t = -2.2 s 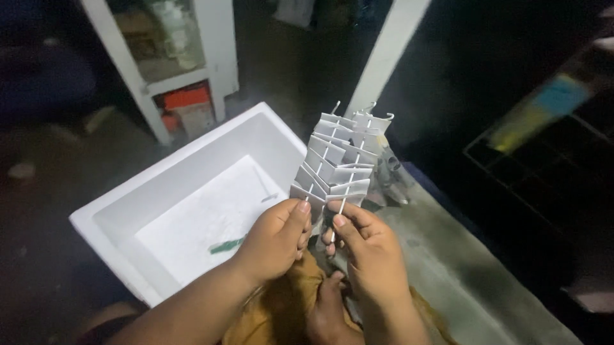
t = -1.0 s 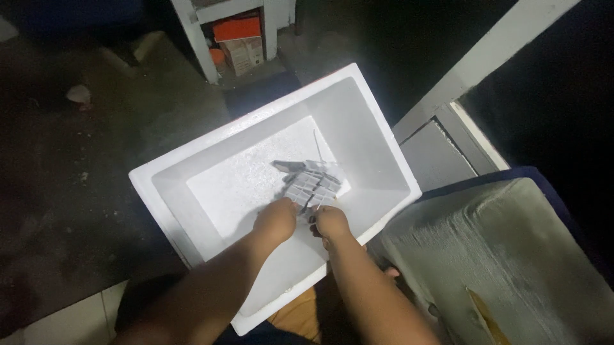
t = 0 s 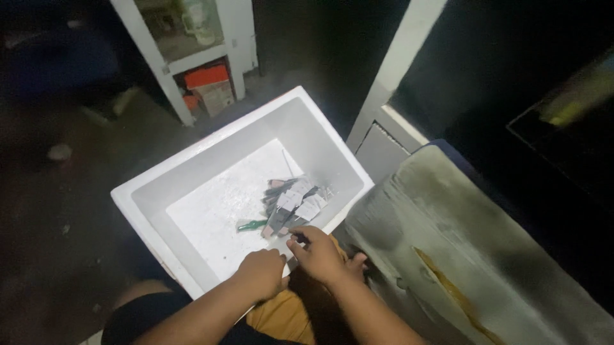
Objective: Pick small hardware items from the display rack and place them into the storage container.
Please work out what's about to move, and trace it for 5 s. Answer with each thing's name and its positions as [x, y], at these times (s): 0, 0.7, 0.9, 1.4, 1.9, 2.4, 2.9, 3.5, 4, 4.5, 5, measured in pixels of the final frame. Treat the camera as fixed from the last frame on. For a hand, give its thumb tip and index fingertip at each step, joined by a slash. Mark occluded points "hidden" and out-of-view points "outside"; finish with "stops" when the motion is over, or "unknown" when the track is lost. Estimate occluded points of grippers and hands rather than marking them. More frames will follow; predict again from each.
left hand: [288, 278]/[279, 266] [451, 239]/[454, 214] [586, 262]/[591, 220] outside outside outside outside outside outside outside outside
right hand: [291, 241]/[291, 231] outside outside outside outside outside outside outside outside outside outside

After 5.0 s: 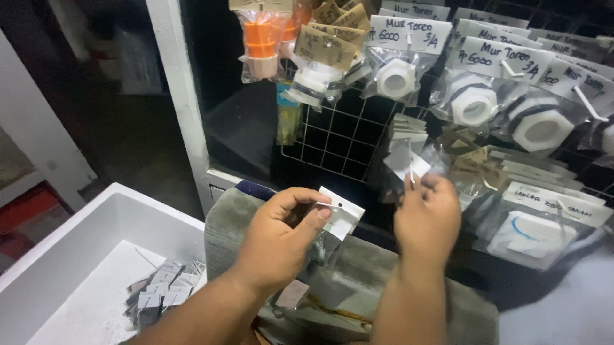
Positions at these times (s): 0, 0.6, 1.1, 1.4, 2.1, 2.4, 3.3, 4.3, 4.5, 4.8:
clear hardware packet with white header: [320, 247] [319, 279] [312, 263] [318, 262] [296, 285] [228, 292] [131, 331] hidden hidden hidden
clear hardware packet with white header: [335, 232] [330, 268] [324, 258] [330, 256] [290, 280] [208, 292] [118, 333] hidden hidden hidden
clear hardware packet with white header: [401, 172] [351, 256] [331, 253] [336, 254] [313, 276] [243, 283] [139, 330] hidden hidden hidden
clear hardware packet with white header: hidden [395, 163] [397, 165] [405, 169] [327, 264] [237, 278] [127, 330] hidden hidden hidden
left hand: [327, 212]/[330, 205] [336, 239]/[332, 227] [321, 225]/[320, 211] [327, 222]/[325, 208] [313, 242]/[309, 219] [242, 245]/[237, 235] [115, 322]/[118, 310] [288, 255]/[291, 253] [317, 244]/[320, 238] [352, 200]/[355, 187]
right hand: [409, 176]/[413, 180] [371, 256]/[363, 258] [410, 171]/[424, 158] [418, 163]/[415, 164] [355, 260]/[355, 260] [277, 255]/[278, 259] [149, 327]/[161, 307] [416, 149]/[433, 143] [417, 149]/[418, 150] [416, 156]/[415, 163]

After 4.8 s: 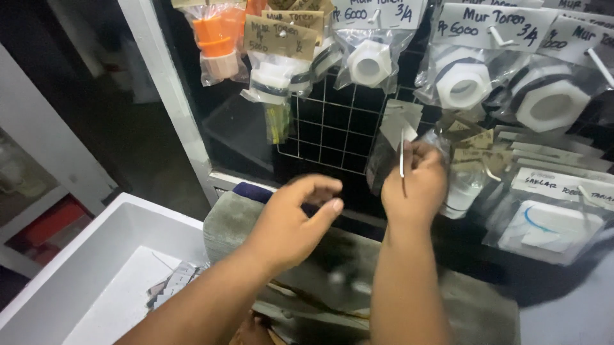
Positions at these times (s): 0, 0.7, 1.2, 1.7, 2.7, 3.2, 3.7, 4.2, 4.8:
clear hardware packet with white header: [390, 149] [351, 221] [311, 251] [314, 254] [317, 261] [276, 290] [195, 308] outside hidden
clear hardware packet with white header: hidden [396, 143] [384, 137] [395, 140] [377, 238] [281, 270] [192, 299] [151, 342] hidden
left hand: [337, 201]/[341, 187] [344, 208]/[347, 219] [306, 230]/[312, 233] [308, 232]/[313, 239] [309, 241]/[318, 243] [267, 264]/[273, 256] [179, 287]/[191, 286] [157, 319]/[165, 318] [210, 308]/[217, 292]
right hand: [411, 146]/[411, 153] [406, 176]/[404, 160] [419, 142]/[412, 137] [398, 124]/[420, 122] [401, 239]/[404, 243] [305, 275]/[307, 249] [232, 286]/[236, 280] [243, 297]/[244, 291] [321, 222]/[326, 216]

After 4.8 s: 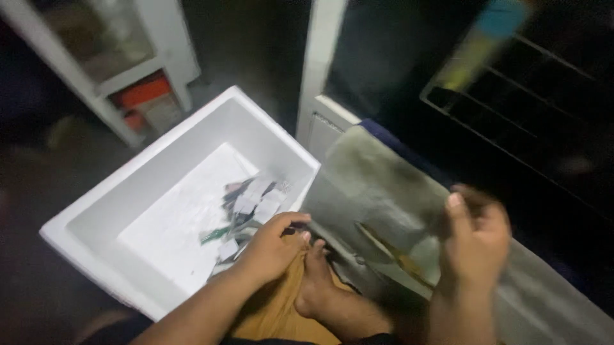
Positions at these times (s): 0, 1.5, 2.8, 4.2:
clear hardware packet with white header: hidden [595, 182] [448, 242] [246, 241]
clear hardware packet with white header: hidden outside [607, 186] [245, 238]
left hand: [306, 233]/[310, 220] outside/[602, 156] [440, 228]/[438, 216] [238, 236]/[238, 230]
right hand: [456, 198]/[461, 193] outside/[599, 188] outside [257, 241]/[261, 235]

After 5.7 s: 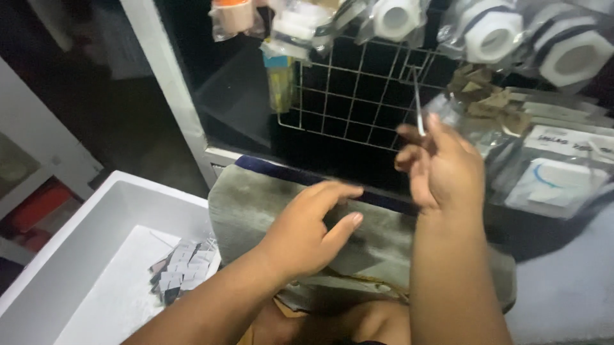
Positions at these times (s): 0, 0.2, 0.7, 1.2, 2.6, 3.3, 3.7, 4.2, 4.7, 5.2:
white metal display hook: [417, 101] [410, 101] [391, 104] [296, 203] [187, 309] hidden hidden hidden hidden hidden
metal hook with brown-tagged white fittings: [477, 113] [477, 113] [477, 113] [477, 113] [477, 113] [477, 113] [477, 113] [479, 99] [482, 94] [452, 115]
bagged white fitting with brown tag: [476, 149] [476, 149] [476, 149] [476, 149] [476, 149] [476, 149] hidden hidden hidden [459, 143]
left hand: [358, 214]/[362, 190] [382, 168]/[383, 144] [387, 157]/[383, 143] [257, 261]/[263, 252] [191, 320]/[194, 308] [364, 244]/[369, 217] [487, 133]/[477, 164] [517, 122]/[500, 145] [507, 100]/[500, 111] [459, 131]/[457, 156]
right hand: [432, 117]/[422, 125] [410, 102]/[408, 103] [390, 115]/[381, 118] [322, 170]/[320, 174] [198, 303]/[203, 299] [449, 194]/[451, 185] [488, 159]/[498, 139] [494, 149]/[479, 139] [489, 121]/[483, 121] [483, 152]/[486, 131]

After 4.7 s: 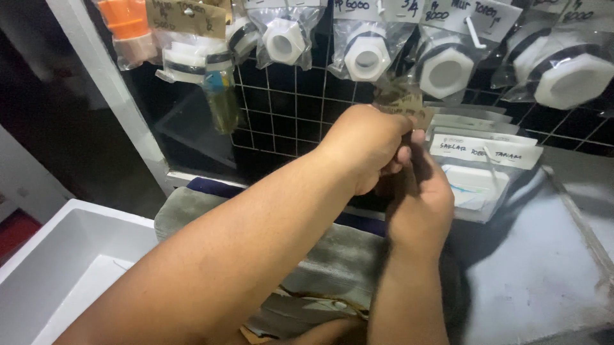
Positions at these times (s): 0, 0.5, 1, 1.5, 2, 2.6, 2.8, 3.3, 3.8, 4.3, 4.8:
metal hook with brown-tagged white fittings: [403, 113] [369, 134] [263, 235] [174, 290] [127, 310] [142, 312] [164, 302] [167, 301] [161, 316] [187, 304] [175, 314]
bagged white fitting with brown tag: hidden [366, 160] [219, 279] [113, 342] outside outside outside hidden hidden hidden hidden
bagged white fitting with brown tag: hidden hidden [238, 268] [125, 336] [79, 343] [109, 332] [124, 322] [132, 321] outside outside hidden
left hand: [413, 119]/[412, 128] [363, 149]/[360, 173] [197, 281]/[217, 278] outside outside outside/[61, 324] outside/[60, 339] outside/[53, 340] outside/[101, 328] outside outside/[72, 342]
right hand: [396, 138]/[399, 138] [398, 168]/[404, 148] [317, 186]/[317, 169] [187, 245]/[187, 246] [116, 260]/[136, 267] [137, 267]/[154, 266] [159, 263]/[165, 270] [174, 263]/[181, 273] [167, 276]/[169, 294] [190, 271]/[197, 282] [174, 281]/[177, 299]

